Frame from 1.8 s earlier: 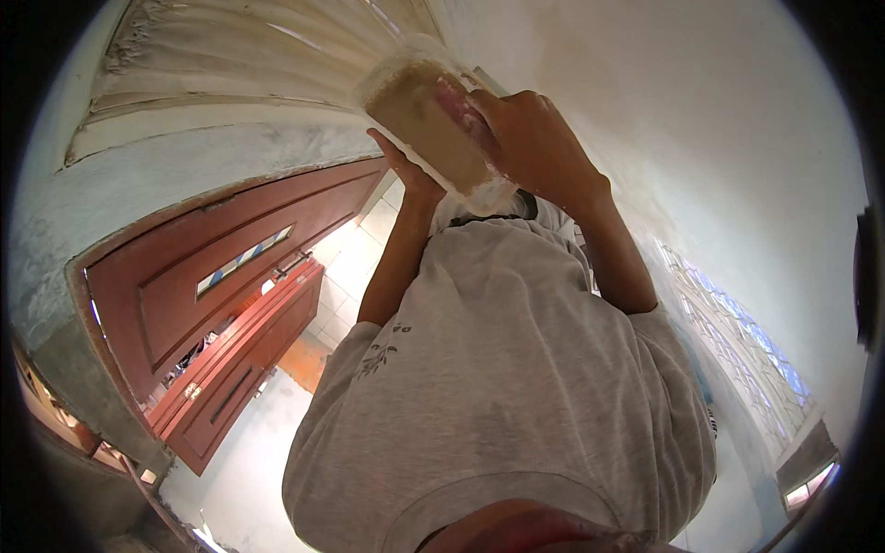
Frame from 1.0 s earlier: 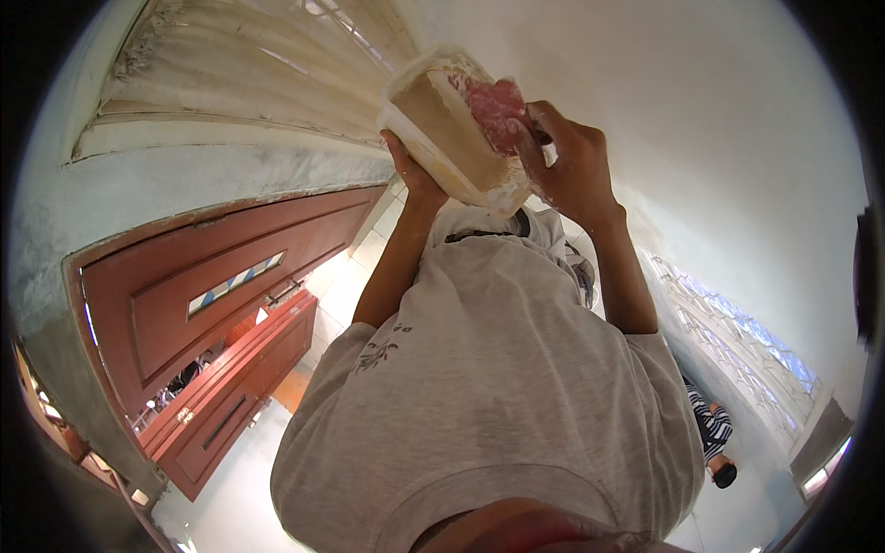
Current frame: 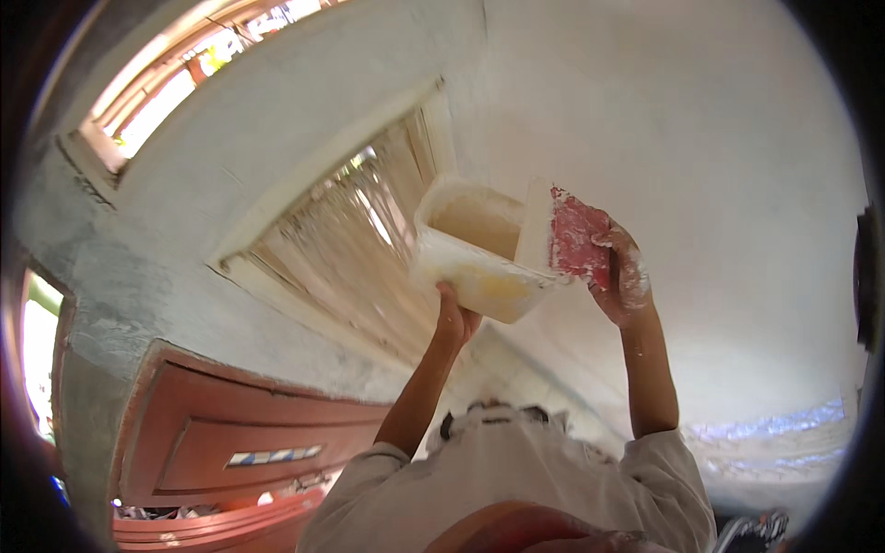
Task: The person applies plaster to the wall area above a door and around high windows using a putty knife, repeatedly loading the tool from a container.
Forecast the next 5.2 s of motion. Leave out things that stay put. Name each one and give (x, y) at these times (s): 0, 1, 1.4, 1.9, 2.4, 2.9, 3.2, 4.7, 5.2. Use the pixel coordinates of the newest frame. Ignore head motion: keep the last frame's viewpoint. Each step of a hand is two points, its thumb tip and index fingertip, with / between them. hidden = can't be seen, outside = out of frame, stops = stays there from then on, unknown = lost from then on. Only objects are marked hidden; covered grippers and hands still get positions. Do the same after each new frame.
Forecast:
translucent plastic plaster tub: (480, 252) (395, 52) (379, 59) (377, 62) (386, 56) (378, 60) (372, 65) stops
red putty knife: (567, 235) hidden hidden hidden hidden outside outside outside outside
left hand: (435, 281)/(460, 255) (415, 72)/(387, 63) (394, 75)/(366, 67) (390, 77)/(356, 69) (401, 72)/(367, 65) (392, 75)/(360, 71) (384, 78)/(351, 74) stops
right hand: (603, 227)/(579, 207) outside outside unknown

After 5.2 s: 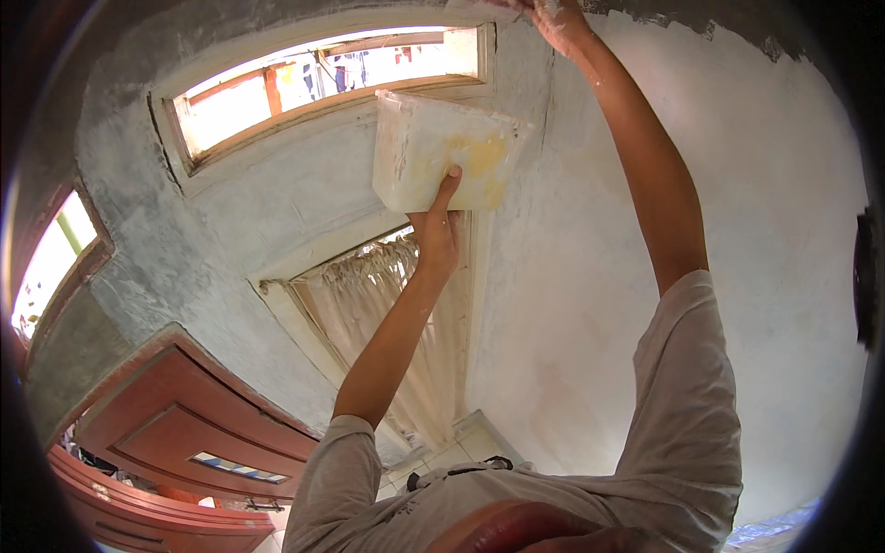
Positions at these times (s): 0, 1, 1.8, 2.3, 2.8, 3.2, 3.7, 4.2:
translucent plastic plaster tub: (448, 151) (452, 152) (452, 152) (486, 245) (490, 402) (503, 429) (510, 439) (503, 423)
red putty knife: (487, 6) (531, 8) (574, 98) (596, 168) (551, 422) (542, 440) (513, 440) (526, 427)
left hand: (459, 172)/(429, 155) (460, 170)/(430, 154) (463, 172)/(430, 153) (452, 266)/(455, 245) (456, 384)/(482, 379) (477, 397)/(509, 404) (478, 404)/(512, 415) (469, 395)/(505, 402)
right hand: outside outside outside (634, 192)/(624, 180) (581, 442)/(571, 425) (560, 453)/(553, 435) (527, 439)/(518, 431) (552, 431)/(545, 416)

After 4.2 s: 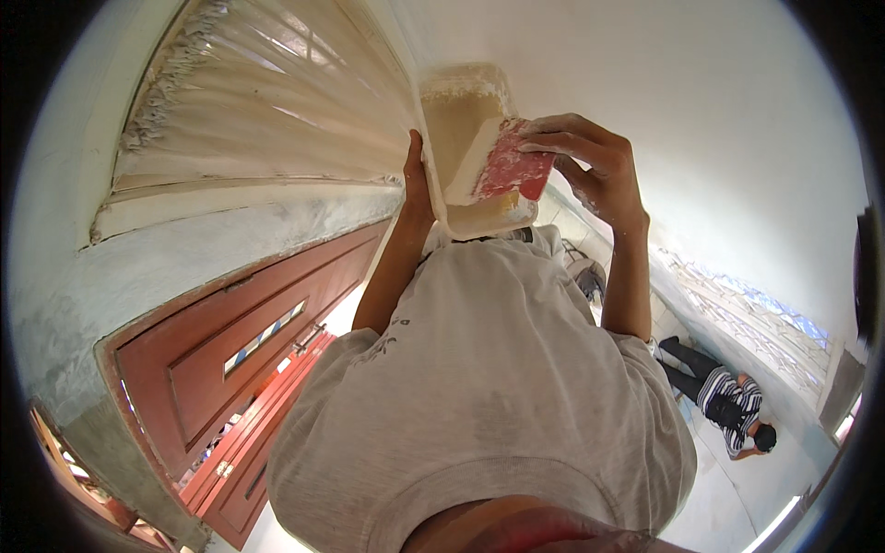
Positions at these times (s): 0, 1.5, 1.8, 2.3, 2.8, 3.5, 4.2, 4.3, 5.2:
translucent plastic plaster tub: (473, 149) hidden hidden hidden hidden outside outside hidden outside
left hand: (413, 129)/(467, 120) outside unknown

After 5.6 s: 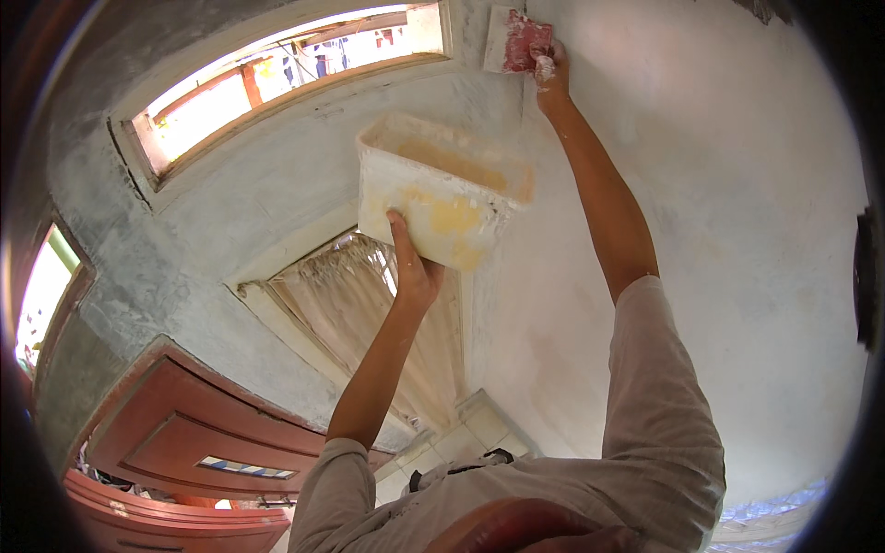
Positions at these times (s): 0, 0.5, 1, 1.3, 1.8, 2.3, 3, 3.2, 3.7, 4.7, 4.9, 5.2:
translucent plastic plaster tub: (440, 191) (462, 183) (463, 174) (456, 177) (452, 181) (458, 185) (445, 198) (454, 196) (442, 205) (443, 224) (430, 225) (430, 224)
red putty knife: (517, 41) (525, 36) outside outside outside outside outside outside outside (527, 61) (509, 3) outside
left hand: (384, 213)/(416, 191) (405, 203)/(438, 184) (405, 197)/(438, 177) (395, 203)/(431, 181) (391, 206)/(424, 187) (398, 207)/(429, 188) (386, 220)/(420, 198) (394, 220)/(426, 198) (384, 232)/(418, 207) (383, 248)/(418, 224) (372, 251)/(407, 227) unknown
right hand: (528, 43)/(535, 36) (526, 37)/(546, 33) outside outside outside outside outside (504, 2)/outside outside (544, 69)/(544, 55) outside outside

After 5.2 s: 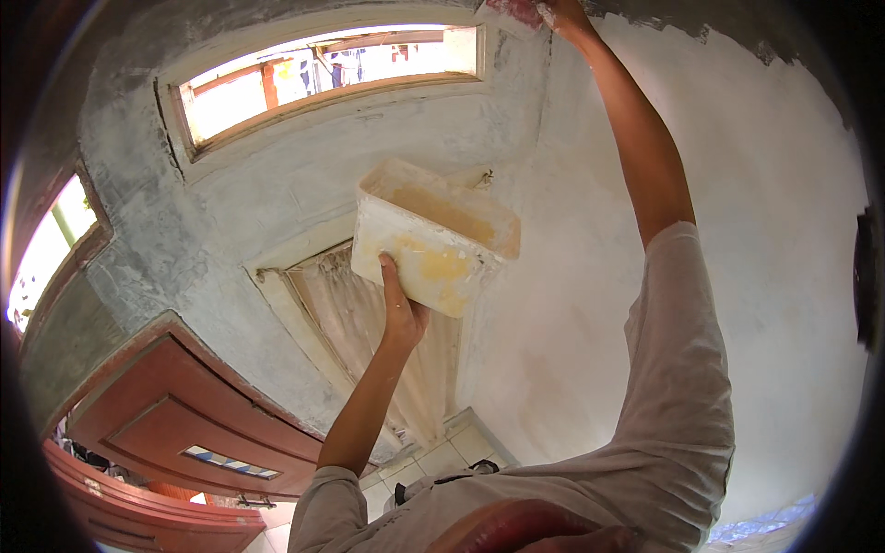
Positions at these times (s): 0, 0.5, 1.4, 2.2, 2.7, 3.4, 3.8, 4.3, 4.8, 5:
translucent plastic plaster tub: (441, 235) (441, 233) (473, 395) (490, 436) (484, 429) (487, 425) (489, 420) (498, 388) (509, 352) (498, 290)
red putty knife: (512, 12) (510, 9) (532, 384) (502, 432) (516, 419) (517, 422) (519, 425) (601, 379) (621, 309) (648, 170)
right hand: outside outside (548, 386)/(552, 378) (511, 431)/(515, 426) (521, 423)/(527, 418) (523, 434)/(529, 426) (526, 434)/(530, 428) (594, 395)/(580, 368) (620, 328)/(606, 296) (650, 190)/(644, 153)

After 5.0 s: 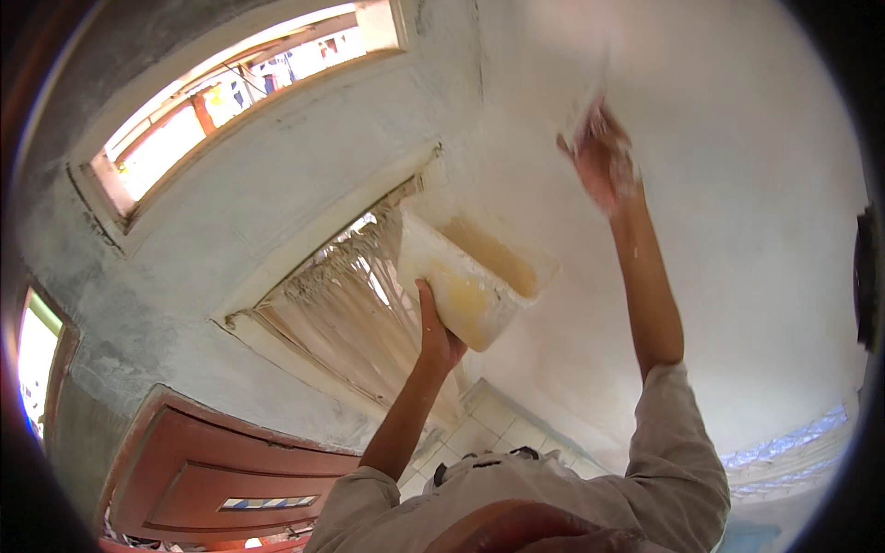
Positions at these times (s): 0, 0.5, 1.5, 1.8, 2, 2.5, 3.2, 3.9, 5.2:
translucent plastic plaster tub: (470, 270) (417, 183) (419, 181) (419, 181) (419, 181) (417, 182) (415, 183) (404, 198) (423, 185)
red putty knife: (597, 108) outside outside outside outside (446, 6) outside outside outside
left hand: (415, 281)/(456, 265) (355, 207)/(394, 187) (361, 206)/(392, 189) unknown
right hand: (604, 129)/(589, 91) outside outside outside outside outside outside outside outside

